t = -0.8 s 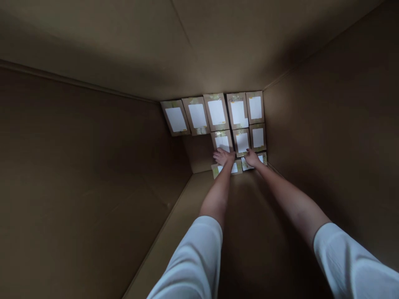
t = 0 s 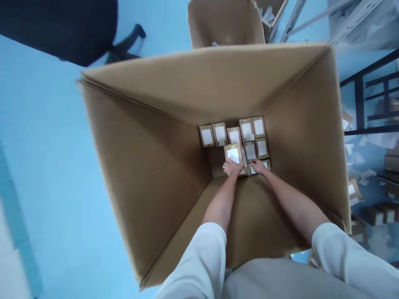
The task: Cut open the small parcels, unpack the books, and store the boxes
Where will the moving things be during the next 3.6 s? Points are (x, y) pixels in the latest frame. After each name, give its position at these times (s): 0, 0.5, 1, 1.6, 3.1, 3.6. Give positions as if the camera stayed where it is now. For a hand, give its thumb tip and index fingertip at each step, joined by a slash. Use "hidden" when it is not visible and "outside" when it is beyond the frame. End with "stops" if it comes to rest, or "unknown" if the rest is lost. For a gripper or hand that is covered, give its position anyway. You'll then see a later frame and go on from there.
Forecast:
small taped cardboard parcel with white labels: (233, 155) (247, 164) outside outside outside outside
left hand: (244, 164)/(231, 160) (246, 182)/(238, 169) (395, 290)/outside outside outside outside
right hand: (251, 165)/(249, 163) (250, 174)/(250, 166) outside outside outside outside

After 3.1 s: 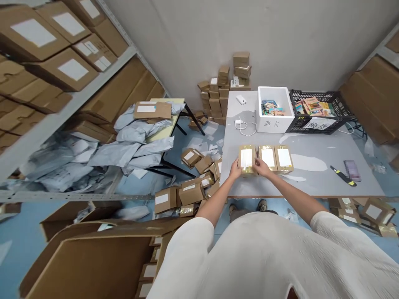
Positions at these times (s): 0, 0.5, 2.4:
small taped cardboard parcel with white labels: (247, 159) (238, 158) (231, 160)
small taped cardboard parcel with white labels: (267, 159) (267, 159) (250, 160)
left hand: (242, 166)/(240, 157) (231, 166)/(228, 161) (242, 169)/(242, 160)
right hand: (253, 165)/(252, 158) (239, 168)/(241, 160) (252, 170)/(251, 161)

